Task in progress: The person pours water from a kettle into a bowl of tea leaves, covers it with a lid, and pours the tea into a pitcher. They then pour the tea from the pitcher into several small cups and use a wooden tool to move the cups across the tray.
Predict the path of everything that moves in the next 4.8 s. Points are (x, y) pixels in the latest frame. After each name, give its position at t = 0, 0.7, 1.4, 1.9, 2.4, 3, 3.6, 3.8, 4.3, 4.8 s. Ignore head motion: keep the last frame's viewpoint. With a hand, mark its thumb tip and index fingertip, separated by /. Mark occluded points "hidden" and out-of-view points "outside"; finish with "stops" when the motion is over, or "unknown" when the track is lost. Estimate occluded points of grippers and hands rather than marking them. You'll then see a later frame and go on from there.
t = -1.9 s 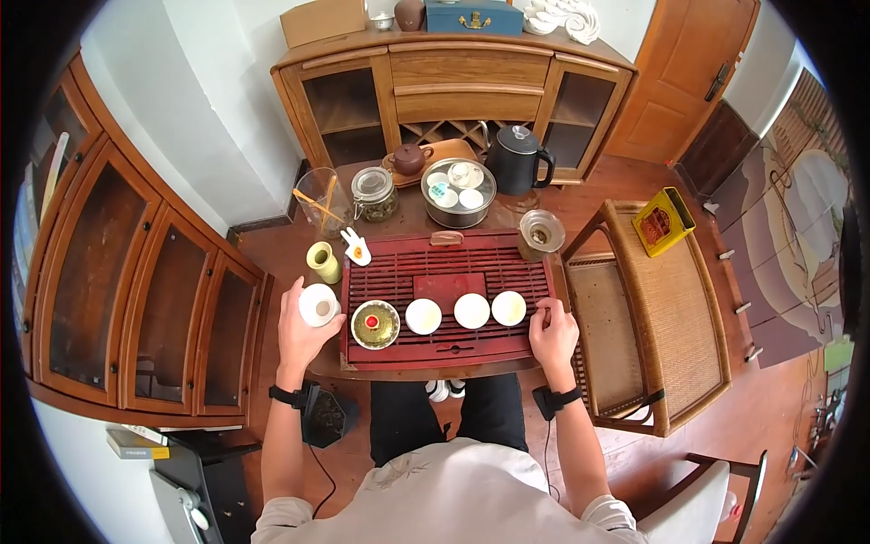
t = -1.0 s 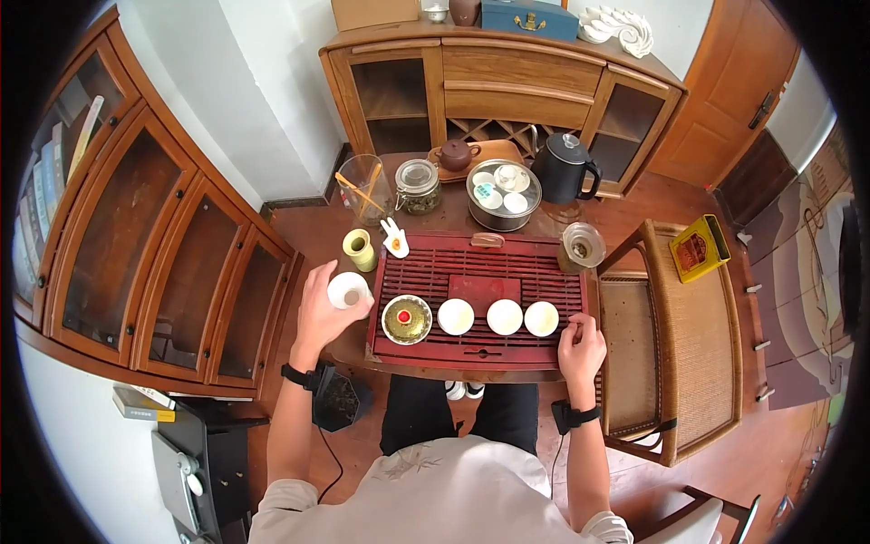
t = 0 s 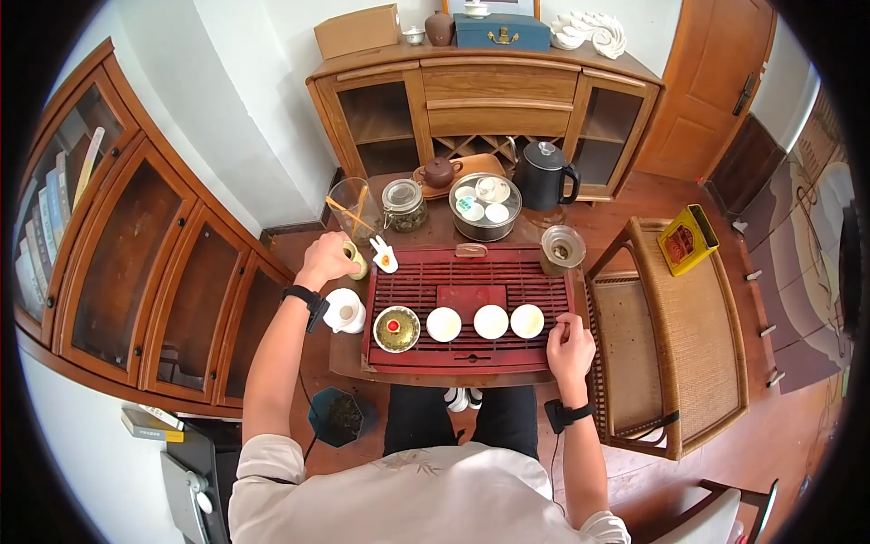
glass pot lid: (484, 200) (484, 200) (484, 200) (484, 200) (484, 200) (484, 200) (487, 196) (474, 176) (398, 166) (404, 185)
left hand: (355, 272)/(347, 252) (355, 259)/(347, 232) (356, 260)/(340, 244) (361, 267)/(344, 249) (361, 234)/(342, 218) (482, 208)/(493, 184) (489, 190)/(493, 178) (473, 165)/(474, 155) (391, 151)/(394, 149) (411, 171)/(402, 164)

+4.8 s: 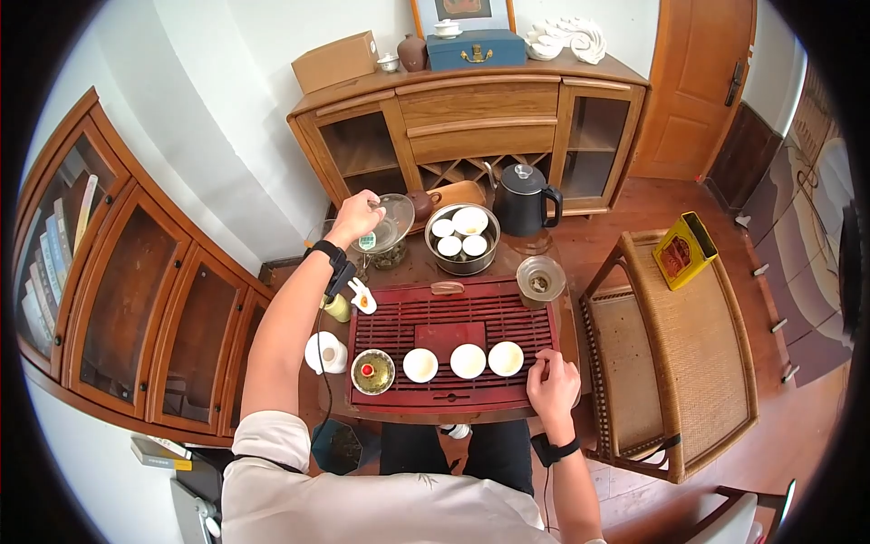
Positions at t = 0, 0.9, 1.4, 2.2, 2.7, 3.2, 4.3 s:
glass pot lid: (382, 222) (389, 228) (390, 230) (387, 225) (368, 198) (318, 210) (331, 235)
left hand: (383, 210)/(375, 203) (392, 216)/(381, 209) (395, 221)/(381, 210) (385, 210)/(375, 205) (353, 187)/(353, 192) (290, 211)/(304, 210) (329, 225)/(321, 219)

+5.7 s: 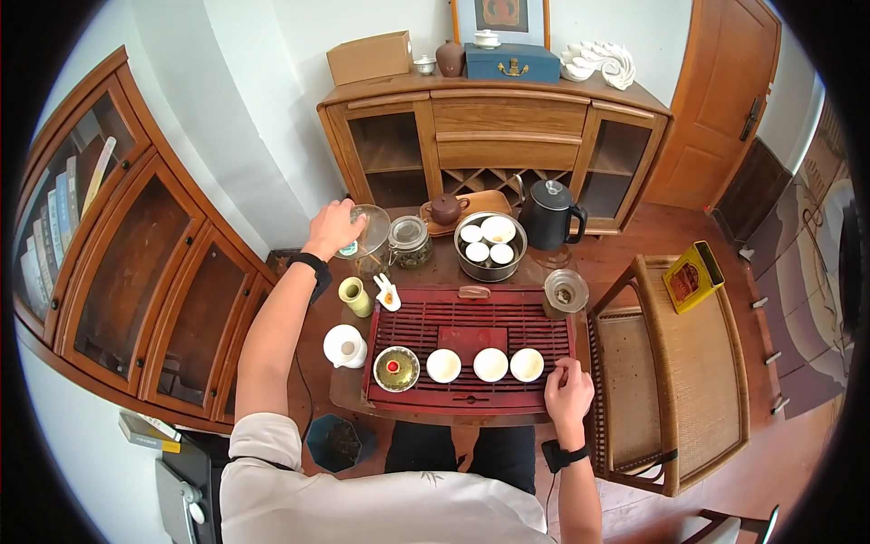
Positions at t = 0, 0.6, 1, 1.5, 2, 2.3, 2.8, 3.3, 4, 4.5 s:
glass pot lid: (360, 230) (360, 229) (363, 231) (359, 232) (356, 230) (355, 231) (359, 231) (347, 211) (345, 208) (346, 220)
left hand: (363, 217)/(350, 209) (365, 217)/(350, 206) (375, 215)/(364, 200) (419, 230)/(414, 220) (346, 209)/(341, 199) (353, 211)/(343, 201) (363, 219)/(351, 213) (346, 195)/(333, 189) (328, 189)/(317, 193) (327, 202)/(320, 207)

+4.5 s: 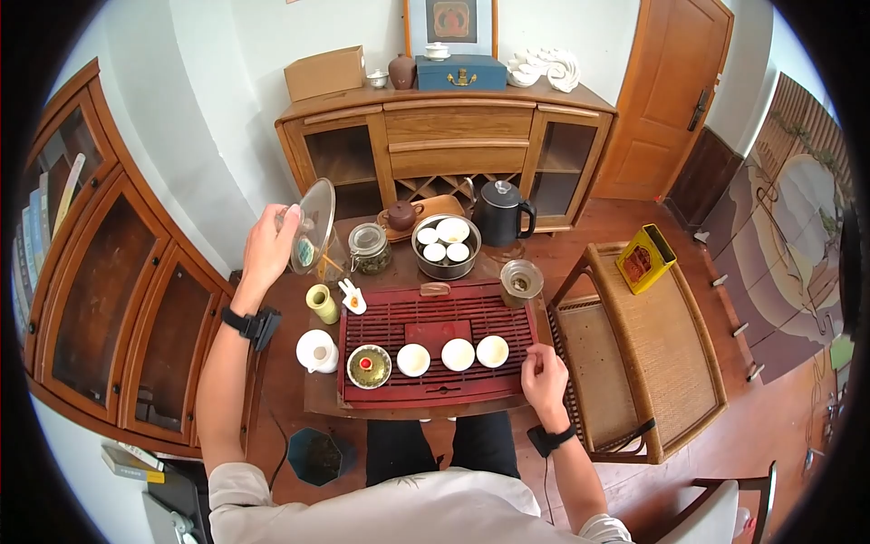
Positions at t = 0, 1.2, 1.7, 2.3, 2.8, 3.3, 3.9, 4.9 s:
glass pot lid: (313, 226) (312, 252) (319, 252) (321, 257) (320, 255) (293, 258) (278, 270) (286, 283)
black gooseneck kettle: (499, 214) (506, 213) (513, 226) (511, 230) (489, 232) stops
left hand: (295, 209)/(287, 215) (290, 233)/(297, 242) (294, 237)/(303, 246) (297, 241)/(307, 249) (294, 236)/(305, 245) (268, 241)/(282, 248) (253, 252)/(266, 260) (260, 265)/(277, 273)
right hand: (532, 355)/(532, 352) (524, 223)/(530, 211) (536, 242)/(543, 229) (546, 219)/(538, 242) (557, 201)/(562, 210) (457, 185)/(456, 176) (444, 205)/(435, 194) (436, 210)/(440, 210)

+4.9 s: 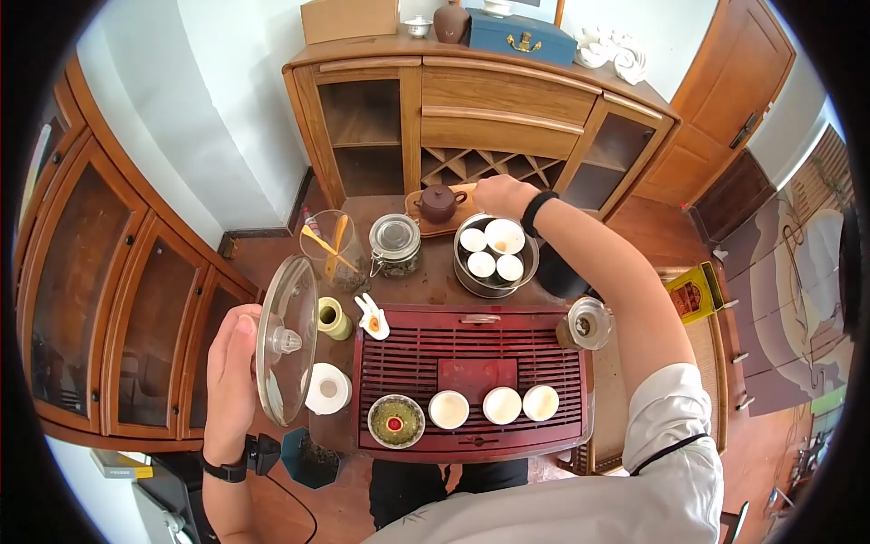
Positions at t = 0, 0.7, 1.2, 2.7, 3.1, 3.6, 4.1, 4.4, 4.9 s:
glass pot lid: (287, 340) (286, 343) (283, 346) (280, 368) (278, 372) (279, 379) (278, 370) (266, 365) (266, 369)
glass clip-top tea jar: (396, 245) (396, 245) (396, 245) (396, 268) stops
left hand: (243, 314)/(271, 318) (244, 322)/(270, 326) (240, 324)/(264, 325) (231, 345)/(261, 343) (232, 352)/(260, 349) (232, 359)/(262, 356) (232, 350)/(256, 348) (223, 344)/(245, 347) (225, 350)/(249, 354)
right hand: (487, 206)/(490, 206) (494, 218)/(493, 217) (438, 234)/(411, 194) (396, 288)/(398, 247) (395, 294)/(402, 258) (390, 304)/(408, 255) (490, 169)/(487, 164) (487, 182)/(485, 180) (489, 188)/(480, 187)

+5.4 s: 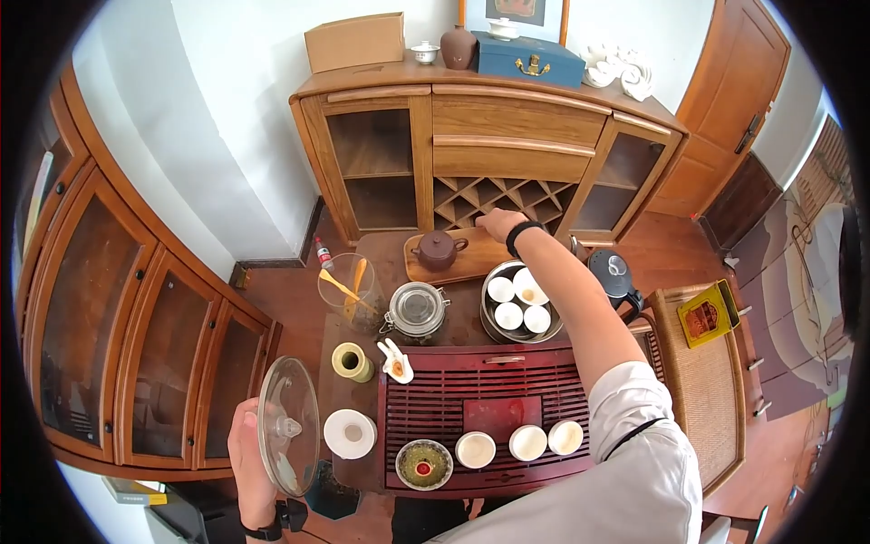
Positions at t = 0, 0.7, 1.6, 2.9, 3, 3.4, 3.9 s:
glass pot lid: (290, 426) (290, 395) (500, 227) (497, 199) (492, 197) (476, 186) (466, 176)
left hand: (255, 413)/(269, 405) (243, 381)/(272, 375) (506, 210)/(485, 215) (487, 208)/(487, 210) (485, 213)/(486, 209) (476, 215)/(477, 180) (416, 177)/(465, 171)
right hand: (494, 228)/(479, 226) (492, 227)/(489, 222) (693, 394)/(696, 374) (670, 409)/(677, 381) (669, 409)/(675, 380) (663, 409)/(669, 381) (658, 415)/(664, 390)

